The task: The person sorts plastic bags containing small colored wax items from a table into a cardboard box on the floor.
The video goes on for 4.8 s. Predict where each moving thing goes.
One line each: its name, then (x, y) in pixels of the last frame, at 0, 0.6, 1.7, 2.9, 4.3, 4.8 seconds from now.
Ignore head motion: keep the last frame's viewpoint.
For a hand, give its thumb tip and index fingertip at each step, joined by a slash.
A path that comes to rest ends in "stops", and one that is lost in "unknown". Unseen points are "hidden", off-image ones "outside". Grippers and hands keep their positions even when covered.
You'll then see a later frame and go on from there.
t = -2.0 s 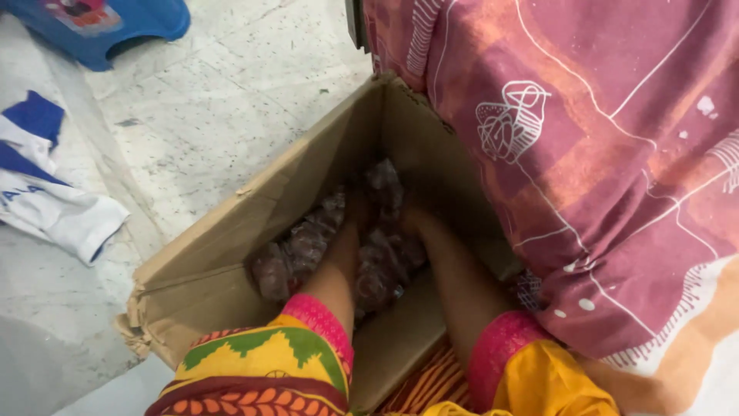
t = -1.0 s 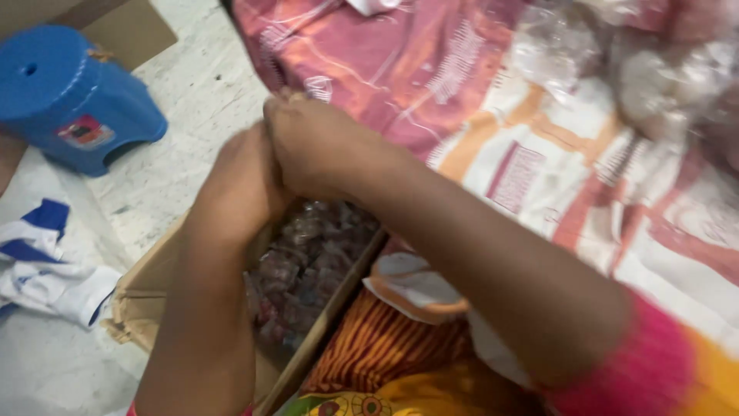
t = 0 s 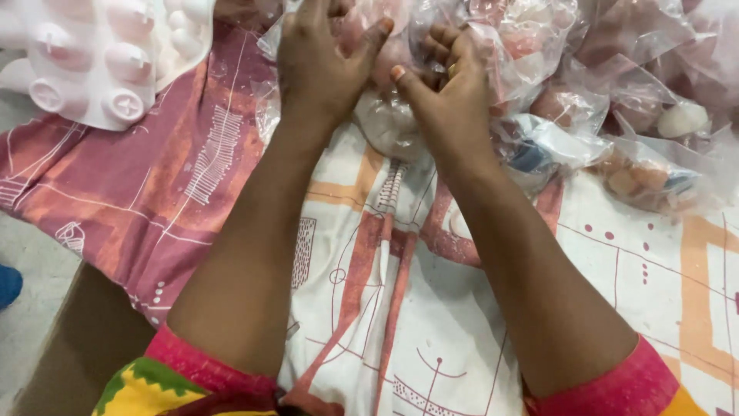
small zip bag of round pink wax pieces: (387, 40) (387, 74) (399, 87) (396, 187) (55, 356) (182, 327)
left hand: (388, 27)/(348, 16) (363, 30)/(376, 45) (385, 42)/(381, 26) (365, 179)/(369, 148) (41, 375)/(14, 334) (177, 340)/(178, 338)
right hand: (399, 68)/(430, 25) (419, 43)/(423, 51) (441, 33)/(455, 10) (434, 178)/(430, 154) (47, 302)/(37, 301) (180, 306)/(185, 298)

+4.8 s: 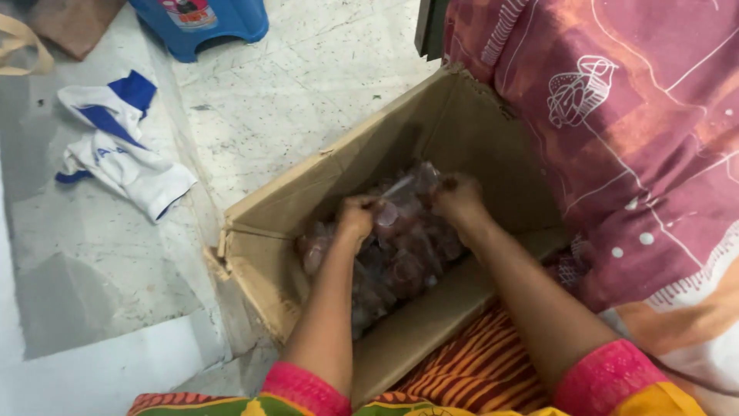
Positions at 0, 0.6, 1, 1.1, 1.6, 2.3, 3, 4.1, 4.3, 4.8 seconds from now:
left hand: (384, 206)/(381, 203) (398, 222)/(399, 225) outside unknown
right hand: (435, 189)/(435, 183) (415, 213)/(422, 197) outside unknown

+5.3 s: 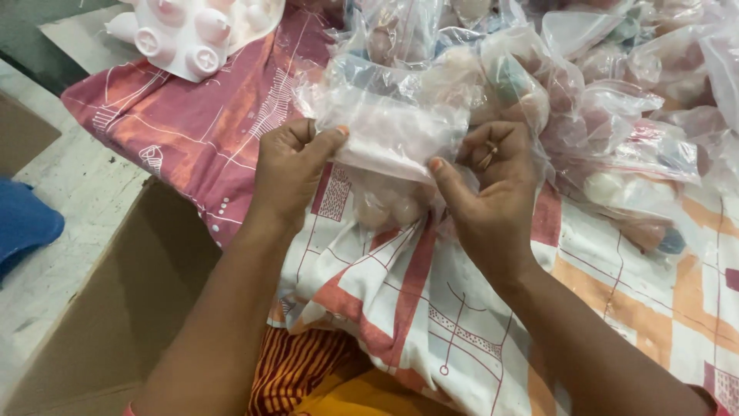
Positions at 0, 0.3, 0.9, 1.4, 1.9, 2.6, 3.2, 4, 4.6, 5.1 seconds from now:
large frosted bag of pink wax pieces: (387, 125) (375, 120) (362, 164) (361, 174) (360, 200) (356, 210) (350, 205) (321, 184) (165, 235) (174, 296)
left hand: (339, 132)/(343, 140) (324, 130)/(327, 136) (289, 159)/(286, 139) (278, 184)/(279, 163) (295, 282)/(312, 227) (297, 265)/(309, 243) (308, 216)/(298, 197) (309, 201)/(288, 152) (118, 246)/(103, 212) (143, 290)/(158, 289)
right hand: (435, 163)/(457, 151) (405, 192)/(428, 135) (403, 208)/(399, 170) (386, 232)/(394, 198) (390, 281)/(377, 244) (389, 271)/(385, 250) (391, 213)/(402, 201) (368, 157)/(358, 144) (178, 179)/(192, 177) (167, 291)/(194, 267)

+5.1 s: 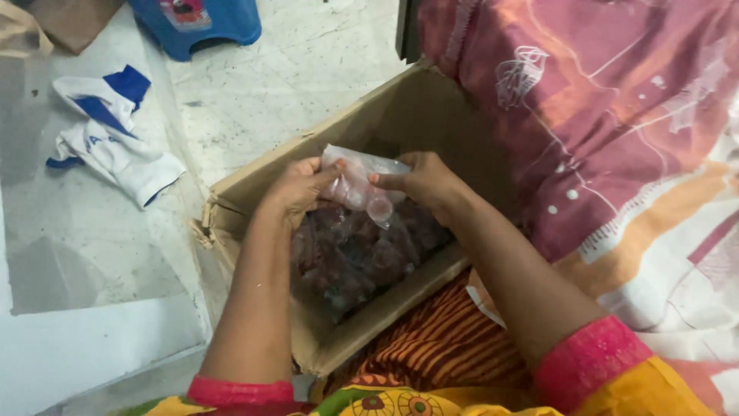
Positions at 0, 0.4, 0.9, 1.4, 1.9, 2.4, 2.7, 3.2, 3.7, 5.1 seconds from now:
large frosted bag of pink wax pieces: (361, 185) (364, 234) (372, 219) hidden hidden hidden hidden hidden hidden hidden
left hand: (342, 162)/(344, 166) (357, 208)/(342, 201) (350, 231)/(345, 227) (476, 142)/(496, 116) outside outside outside outside outside outside
right hand: (372, 180)/(391, 168) (390, 227)/(405, 206) (385, 218)/(397, 196) (485, 141)/(486, 119) outside outside outside outside outside outside

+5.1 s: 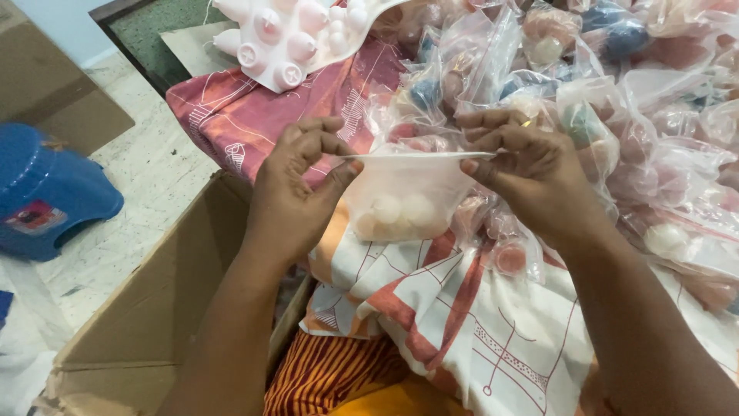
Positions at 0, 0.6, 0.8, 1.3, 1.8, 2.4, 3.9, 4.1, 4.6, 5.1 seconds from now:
frosted bag of cream wax pieces: (404, 199) (405, 201) (402, 205) (406, 209) (403, 207) (400, 219) (305, 313) (299, 310) (303, 297) hidden
left hand: (359, 167)/(350, 157) (353, 162)/(338, 145) (352, 164)/(348, 156) (364, 197)/(358, 191) (362, 182)/(352, 165) (374, 218)/(366, 188) (307, 323)/(292, 302) (299, 316)/(275, 296) (318, 321)/(314, 308) (295, 280)/(295, 267)
right hand: (464, 167)/(459, 158) (463, 165)/(457, 153) (455, 197)/(441, 165) (459, 183)/(449, 183) (453, 175)/(450, 161) (438, 211)/(433, 186) (303, 302)/(307, 287) (308, 303)/(319, 290) (323, 302)/(331, 296) (269, 284)/(275, 272)

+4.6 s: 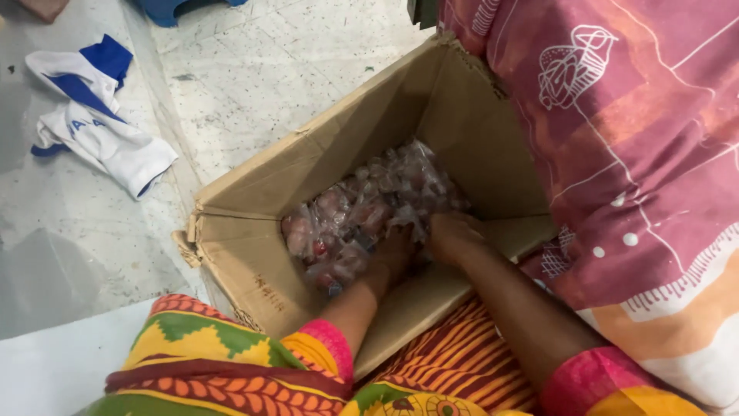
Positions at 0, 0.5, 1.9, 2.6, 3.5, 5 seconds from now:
left hand: (419, 263)/(416, 244) (435, 219)/(438, 201) outside outside outside outside
right hand: (434, 245)/(443, 241) (416, 217)/(423, 203) outside outside outside outside

